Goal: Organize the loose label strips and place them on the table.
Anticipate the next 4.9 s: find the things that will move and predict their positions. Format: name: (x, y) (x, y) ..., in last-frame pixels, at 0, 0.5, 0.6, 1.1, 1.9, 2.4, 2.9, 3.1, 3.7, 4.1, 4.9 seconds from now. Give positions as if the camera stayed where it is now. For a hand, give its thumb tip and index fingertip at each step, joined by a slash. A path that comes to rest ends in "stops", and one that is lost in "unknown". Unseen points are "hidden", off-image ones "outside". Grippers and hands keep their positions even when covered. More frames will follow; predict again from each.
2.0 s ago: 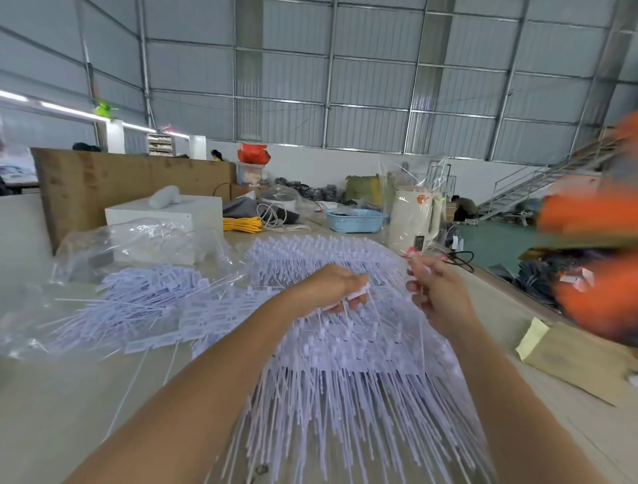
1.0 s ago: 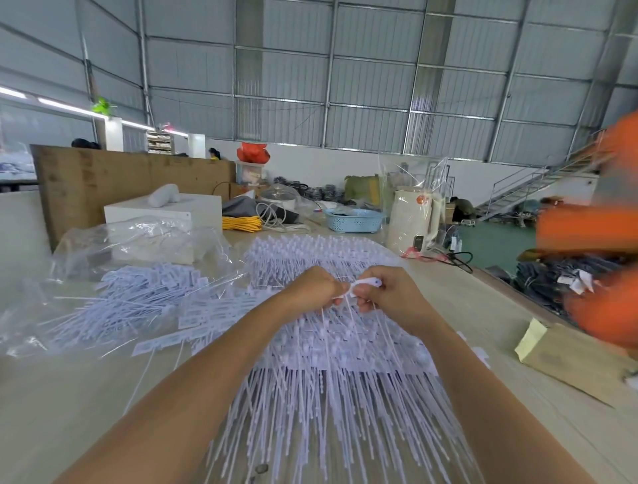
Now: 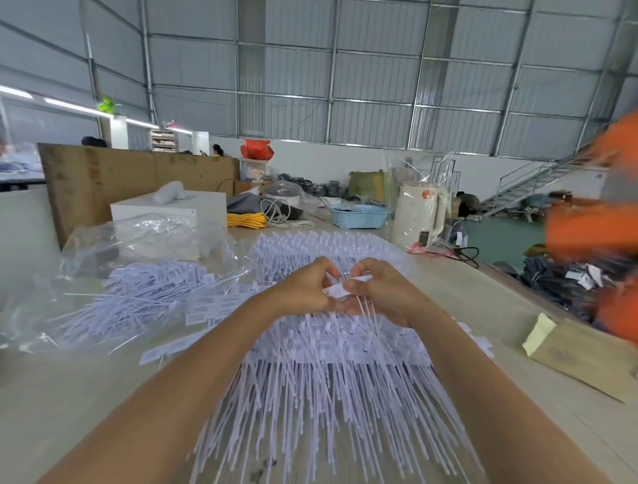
white plastic label strip: (254, 320) (254, 316) (254, 318) (272, 293) (286, 304) (284, 303) (271, 307) (282, 320) (269, 319) stops
small bunch of white label ties: (362, 285) (362, 288) (361, 286) (408, 276) (383, 269) (364, 283) (425, 222) (384, 267) (376, 262) (315, 283) (147, 275)
left hand: (351, 302)/(340, 279) (337, 282)/(325, 301) (336, 283)/(323, 298) (344, 263)/(324, 285) (341, 302)/(353, 301) (339, 282)/(333, 297) (324, 279)/(314, 297) (341, 310)/(336, 317) (385, 274)/(385, 290) (296, 285)/(298, 305) (143, 289)/(135, 280)
right hand: (345, 284)/(350, 278) (343, 291)/(345, 295) (341, 290)/(344, 293) (392, 263)/(393, 265) (369, 267)/(368, 271) (349, 288)/(348, 285) (417, 210)/(419, 205) (366, 270)/(369, 269) (369, 242)/(371, 250) (324, 258)/(318, 274) (329, 298)/(329, 296)

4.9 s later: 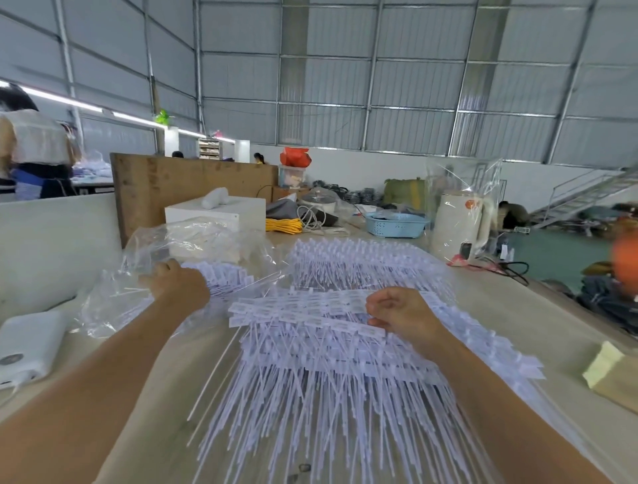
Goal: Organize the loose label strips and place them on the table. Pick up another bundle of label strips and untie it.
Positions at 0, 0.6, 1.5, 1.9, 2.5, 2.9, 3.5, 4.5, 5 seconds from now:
white plastic label strip: (309, 322) (320, 317) (336, 299) (354, 310) (354, 305) (350, 306) (359, 314) (357, 307) (329, 296)
small bunch of white label ties: hidden hidden (459, 284) (422, 298) (414, 301) (443, 292) (417, 302) (410, 305) (524, 282)
left hand: (191, 288)/(184, 279) (365, 313)/(351, 313) (391, 282)/(376, 300) (381, 310)/(395, 307) (388, 296)/(381, 311) (390, 301)/(378, 304) (367, 314)/(383, 321) (381, 294)/(369, 300) (356, 284)/(340, 294)
right hand: (366, 308)/(367, 306) (381, 298)/(372, 309) (444, 277)/(441, 284) (398, 289)/(399, 295) (395, 301)/(398, 313) (432, 288)/(426, 283) (392, 299)/(394, 305) (390, 299)/(391, 298) (515, 270)/(513, 267)

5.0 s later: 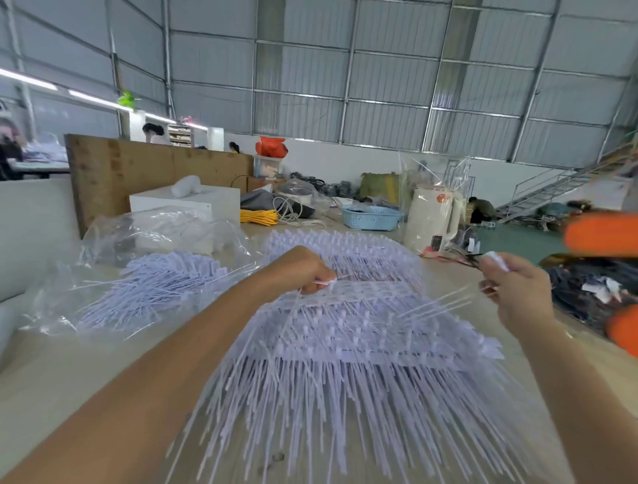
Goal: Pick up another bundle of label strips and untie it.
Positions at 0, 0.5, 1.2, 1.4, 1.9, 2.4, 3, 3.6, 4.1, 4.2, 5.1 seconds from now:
white plastic label strip: (304, 286) (316, 312) (304, 315) (300, 316) (291, 319) (291, 319) (309, 317) (345, 284) (336, 294) (323, 292) (334, 283)
small bunch of white label ties: (488, 271) (399, 274) (337, 234) (320, 228) (167, 266) hidden hidden hidden hidden hidden hidden
small bunch of white label ties: hidden hidden hidden hidden hidden hidden hidden hidden (397, 274) (418, 272) (406, 272)
left hand: (332, 274)/(316, 284) (349, 292)/(342, 311) (330, 255)/(344, 263) (326, 235)/(333, 236) (152, 267)/(159, 272) (201, 253)/(191, 236) (307, 314)/(302, 315) (367, 280)/(362, 274) (357, 291)/(346, 301) (344, 279)/(332, 300) (352, 271)/(338, 291)
right hand: (481, 260)/(479, 257) (380, 261)/(382, 267) (343, 215)/(333, 226) (345, 237)/(341, 222) (317, 336)/(306, 327) (317, 336)/(307, 328) (342, 322)/(330, 318) (365, 283)/(368, 303) (390, 270)/(395, 280) (411, 267)/(420, 283) (393, 272)/(403, 284)

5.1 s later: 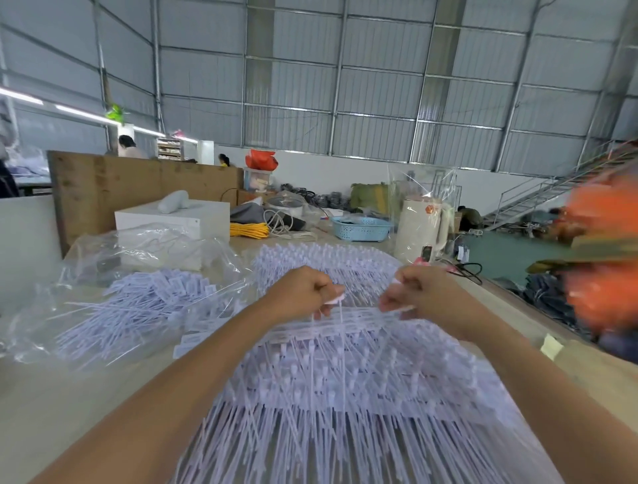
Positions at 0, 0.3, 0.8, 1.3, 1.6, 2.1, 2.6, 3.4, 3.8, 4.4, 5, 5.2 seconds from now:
white plastic label strip: (324, 299) (328, 301) (328, 301) (317, 296) (314, 293) (313, 287) (321, 285) hidden hidden hidden hidden hidden
small bunch of white label ties: (397, 287) (428, 240) (354, 302) (350, 300) (345, 301) (388, 277) (348, 299) (365, 285) (318, 229) (142, 284) hidden hidden
left hand: (343, 287)/(329, 308) (338, 281)/(322, 300) (327, 291)/(329, 297) (324, 286)/(320, 302) (326, 286)/(324, 296) (322, 282)/(318, 286) (324, 291)/(335, 286) (354, 298)/(362, 307) (305, 246)/(320, 257) (129, 292)/(127, 295) (271, 241)/(278, 229) (337, 316)/(330, 309)
right hand: (384, 287)/(394, 299) (419, 219)/(414, 219) (331, 290)/(330, 293) (331, 295)/(334, 301) (332, 294)/(328, 301) (383, 274)/(375, 274) (332, 280)/(330, 285) (363, 259)/(363, 256) (392, 311)/(404, 317) (391, 306)/(401, 307) (397, 308)/(409, 300) (412, 310)/(415, 297)

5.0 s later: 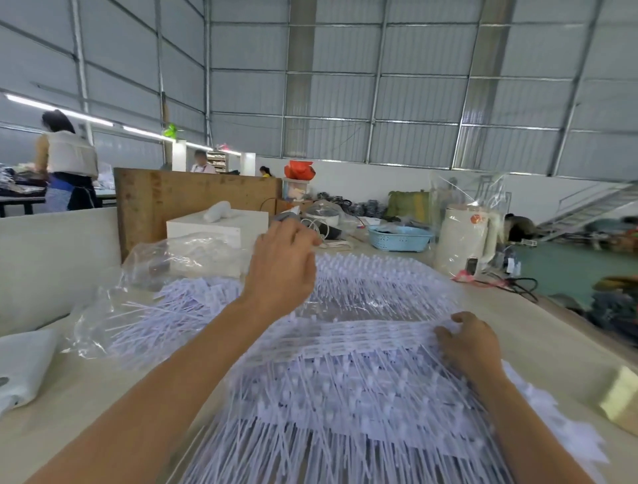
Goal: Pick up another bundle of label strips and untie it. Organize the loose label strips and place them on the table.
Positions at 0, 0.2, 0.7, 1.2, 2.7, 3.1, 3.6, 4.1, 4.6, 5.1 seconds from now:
white plastic label strip: (349, 337) (352, 334) (346, 326) (348, 255) (296, 361) (293, 361) (291, 361) (294, 358) (296, 355) (290, 360)
small bunch of white label ties: hidden hidden hidden hidden (489, 319) (506, 310) (432, 336) (431, 328) (506, 298) (555, 324)
left hand: (307, 253)/(314, 241) (373, 332)/(366, 324) (380, 316)/(368, 312) (392, 258)/(390, 244) (431, 323)/(422, 348) (409, 334)/(427, 340) (416, 347)/(413, 336) (409, 328)/(398, 347) (424, 320)/(411, 342) (402, 347)/(402, 340)
right hand: (439, 326)/(453, 318) (456, 330)/(460, 315) (472, 339)/(464, 316) (463, 285)/(440, 290) (473, 309)/(470, 308) (493, 288)/(490, 283) (403, 318)/(410, 325) (411, 326)/(412, 332) (489, 288)/(487, 292) (513, 271)/(512, 265)

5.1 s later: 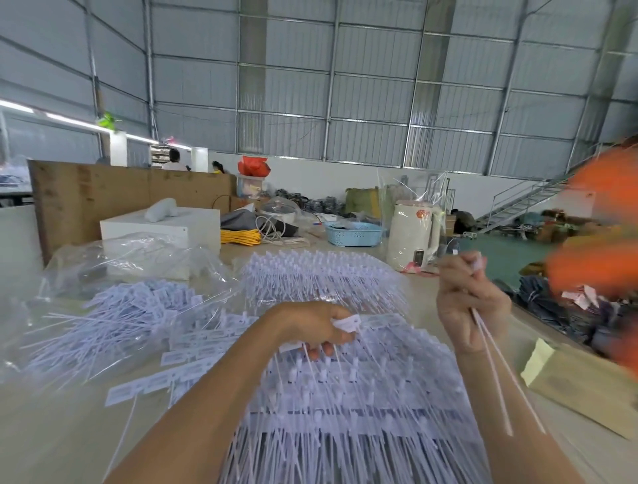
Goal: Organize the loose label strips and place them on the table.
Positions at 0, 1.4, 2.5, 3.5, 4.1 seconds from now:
white plastic label strip: (239, 359) (257, 329) (252, 339) (254, 335) (253, 342)
small bunch of white label ties: (476, 304) (378, 314) (391, 312) (359, 315) (405, 301)
left hand: (350, 337)/(351, 331) (358, 311)/(348, 333) (337, 337)/(344, 342) (336, 311)/(326, 324) (343, 331)/(322, 319)
right hand: (442, 260)/(441, 254) (358, 311)/(361, 317) (373, 285)/(380, 293) (343, 314)/(346, 314) (392, 279)/(392, 282)

